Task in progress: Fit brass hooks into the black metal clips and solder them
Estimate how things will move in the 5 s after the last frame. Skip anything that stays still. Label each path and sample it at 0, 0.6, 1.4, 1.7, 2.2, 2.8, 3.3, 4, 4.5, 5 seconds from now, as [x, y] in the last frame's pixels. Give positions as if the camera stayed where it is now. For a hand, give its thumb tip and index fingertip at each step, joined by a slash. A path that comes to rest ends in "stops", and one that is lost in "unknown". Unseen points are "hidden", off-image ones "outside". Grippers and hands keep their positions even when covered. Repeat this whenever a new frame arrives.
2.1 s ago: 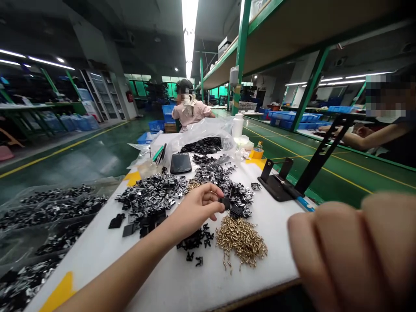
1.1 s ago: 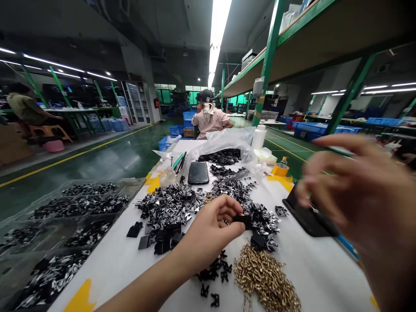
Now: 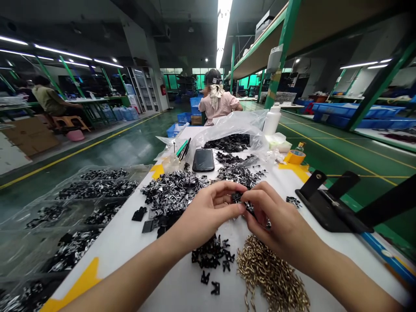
black clip piece: [238, 199] [231, 191] [237, 197] [238, 198] [225, 188] [234, 203] [234, 199] [240, 199] [243, 199] [228, 189]
left hand: [248, 207]/[248, 192] [234, 199]/[242, 188] [242, 198]/[244, 191] [242, 196]/[242, 190] [227, 186]/[231, 177] [235, 197]/[240, 190] [236, 203]/[241, 187] [249, 210]/[246, 191] [250, 208]/[247, 193] [238, 193]/[232, 185]
right hand: [251, 213]/[243, 206] [263, 198]/[259, 199] [292, 193]/[286, 194] [270, 191]/[265, 195] [260, 176]/[255, 178] [241, 168]/[245, 168] [254, 165]/[256, 169] [250, 198]/[249, 199] [252, 196]/[248, 199] [246, 201]/[233, 195]

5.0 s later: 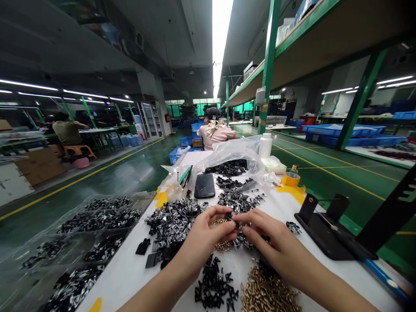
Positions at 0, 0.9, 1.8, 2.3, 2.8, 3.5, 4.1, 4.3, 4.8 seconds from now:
black clip piece: [229, 217] [220, 209] [220, 213] [222, 213] [224, 213] [222, 214] [239, 230] [237, 229] [238, 218]
left hand: [237, 220]/[233, 212] [229, 215]/[225, 207] [230, 217]/[224, 207] [231, 217]/[226, 208] [232, 219]/[228, 208] [231, 218]/[225, 207] [247, 243]/[242, 226] [245, 240]/[242, 221] [243, 229]/[240, 209]
right hand: [246, 229]/[234, 222] [227, 257]/[215, 250] [232, 252]/[223, 255] [233, 241]/[230, 236] [231, 236]/[227, 234] [235, 235]/[230, 238] [246, 234]/[245, 237] [244, 237]/[242, 241] [252, 228]/[243, 221]

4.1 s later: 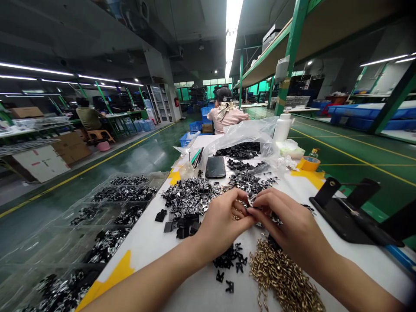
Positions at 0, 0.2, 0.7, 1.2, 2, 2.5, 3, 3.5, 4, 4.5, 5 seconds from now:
black clip piece: [249, 206] [247, 205] [249, 195] [250, 194] [251, 197] [253, 201] [254, 204] [251, 201] [252, 200] stops
left hand: [257, 218]/[252, 202] [255, 215]/[253, 199] [254, 204]/[251, 187] [254, 203]/[251, 186] [252, 204]/[252, 189] [252, 209]/[256, 194] [253, 212]/[258, 198] [255, 209]/[254, 194] [254, 209]/[252, 195] [251, 205]/[253, 192] [250, 203]/[251, 193]
right hand: [257, 209]/[255, 212] [255, 212]/[252, 216] [264, 204]/[254, 197] [260, 204]/[253, 193] [262, 206]/[257, 199] [263, 209]/[257, 203] [261, 212]/[257, 205] [258, 211]/[250, 196] stops

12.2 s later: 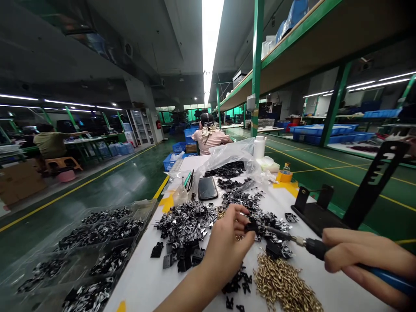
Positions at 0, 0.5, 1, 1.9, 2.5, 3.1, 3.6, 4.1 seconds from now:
black clip piece: [251, 226] [248, 222] [249, 231] [273, 208] [270, 217] hidden hidden hidden
blue-handled soldering iron: hidden [367, 243] [359, 235] stops
black clip piece: hidden hidden hidden hidden hidden [210, 252] [223, 240] hidden
left hand: [253, 234]/[252, 218] [250, 229]/[250, 215] [250, 232]/[256, 217] [248, 221]/[250, 202] [201, 259]/[211, 250] [205, 234]/[214, 235] [220, 248]/[228, 235] [214, 234]/[225, 230]

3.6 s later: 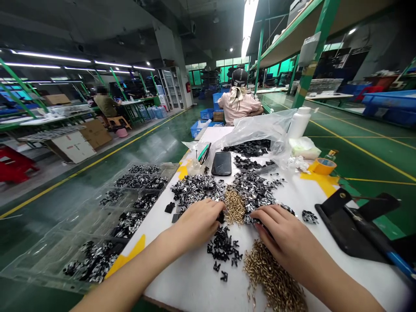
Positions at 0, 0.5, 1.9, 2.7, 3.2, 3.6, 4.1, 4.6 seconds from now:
black clip piece: [221, 217] hidden hidden [237, 199] [247, 206] [249, 211] [251, 205] [258, 213]
left hand: [216, 222]/[227, 214] [213, 210]/[226, 208] [236, 193]/[233, 188] [242, 203]/[247, 193] [248, 201]/[256, 202] [253, 212]/[262, 204] [251, 212]/[252, 188] [255, 209]/[259, 203]
right hand: [261, 225]/[250, 221] [260, 228]/[246, 224] [256, 221]/[249, 213] [266, 219]/[260, 212] [264, 219]/[258, 219] [257, 223]/[250, 220] [259, 224]/[253, 219] [263, 228]/[260, 217]

